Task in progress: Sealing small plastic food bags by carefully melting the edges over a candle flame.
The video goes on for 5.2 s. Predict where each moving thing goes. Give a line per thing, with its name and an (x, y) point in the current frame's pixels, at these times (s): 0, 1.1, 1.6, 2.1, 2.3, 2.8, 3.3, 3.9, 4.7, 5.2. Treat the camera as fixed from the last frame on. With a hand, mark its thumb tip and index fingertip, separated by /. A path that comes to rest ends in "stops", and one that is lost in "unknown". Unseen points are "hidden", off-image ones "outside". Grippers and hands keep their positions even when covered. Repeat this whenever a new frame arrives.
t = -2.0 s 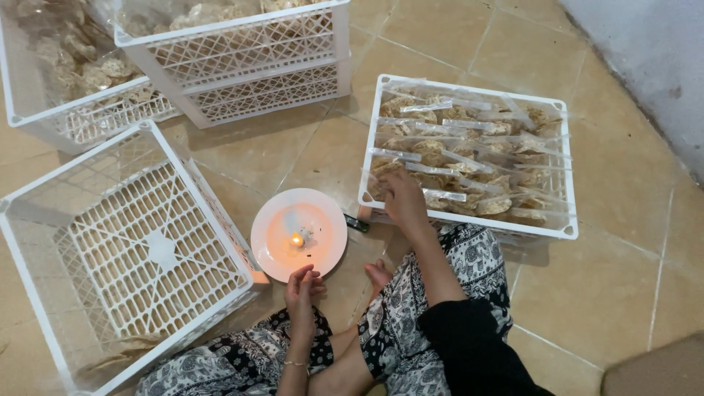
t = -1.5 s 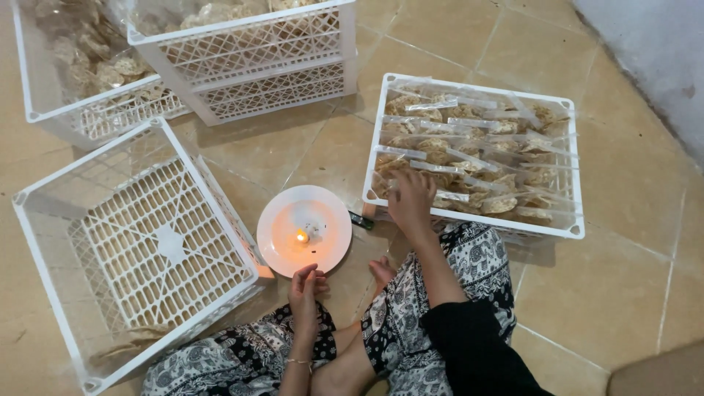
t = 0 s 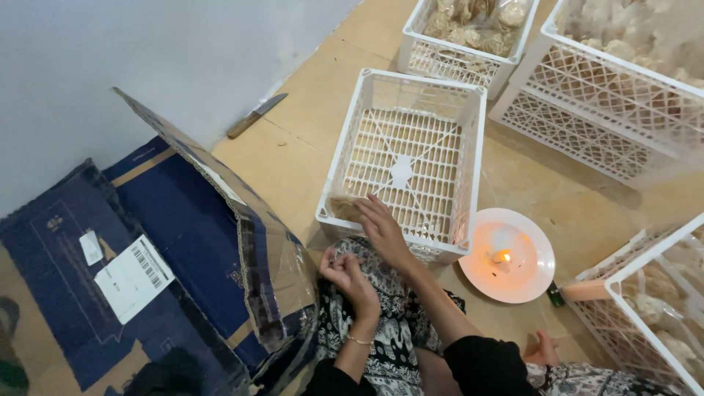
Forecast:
small clear plastic bag of crackers: (345, 208) (377, 284) (378, 284) (382, 283) (385, 280) (380, 270) (381, 271) (378, 273) (371, 272) (373, 270)
left hand: (349, 254)/(333, 250) (395, 273)/(378, 255) (388, 278)/(370, 269) (387, 274)/(378, 259) (381, 269)/(375, 261) (373, 258)/(367, 256) (361, 255)/(361, 257) (354, 251)/(360, 251) (349, 252)/(336, 241) (349, 255)/(350, 247)
right hand: (361, 217)/(352, 203) (403, 245)/(403, 225) (385, 239)/(389, 229) (378, 261)/(374, 256) (386, 246)/(381, 239) (377, 250)/(377, 246) (383, 245)/(381, 246) (379, 261)/(381, 221) (390, 238)/(386, 212) (389, 243)/(379, 234)

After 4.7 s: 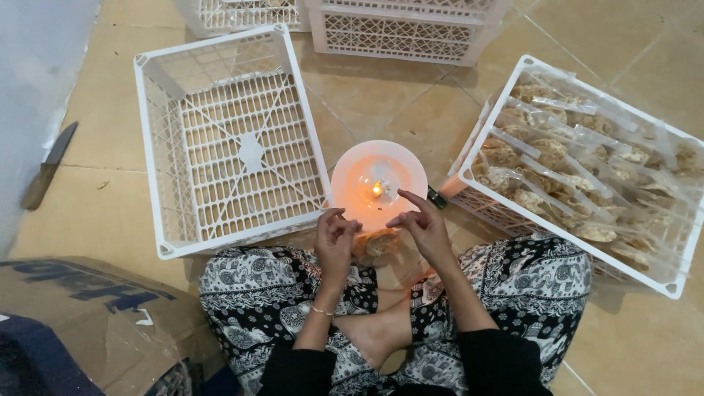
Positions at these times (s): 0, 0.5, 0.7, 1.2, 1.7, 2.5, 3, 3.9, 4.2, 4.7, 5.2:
left hand: (356, 224)/(344, 211) (356, 226)/(358, 218) (358, 230)/(356, 216) (351, 228)/(353, 223) (353, 227)/(353, 227) (359, 231)/(358, 229) (376, 231)/(374, 233) (375, 234)/(371, 243) (374, 233)/(371, 242) (373, 232)/(370, 243) (376, 228)/(374, 238)
right hand: (399, 213)/(399, 187) (398, 219)/(389, 209) (387, 229)/(387, 210) (390, 223)/(384, 214) (386, 227)/(384, 222) (381, 231)/(377, 228) (380, 231)/(378, 220) (385, 229)/(382, 219) (385, 232)/(384, 226) (387, 223)/(380, 218) (388, 222)/(382, 214)

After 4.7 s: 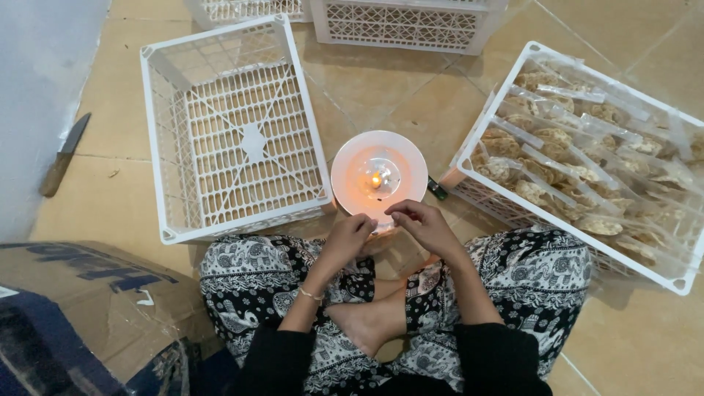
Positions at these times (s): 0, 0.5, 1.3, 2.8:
left hand: (376, 223)/(374, 234) (380, 220)/(378, 230) (383, 224)/(382, 221) (375, 210)/(375, 211)

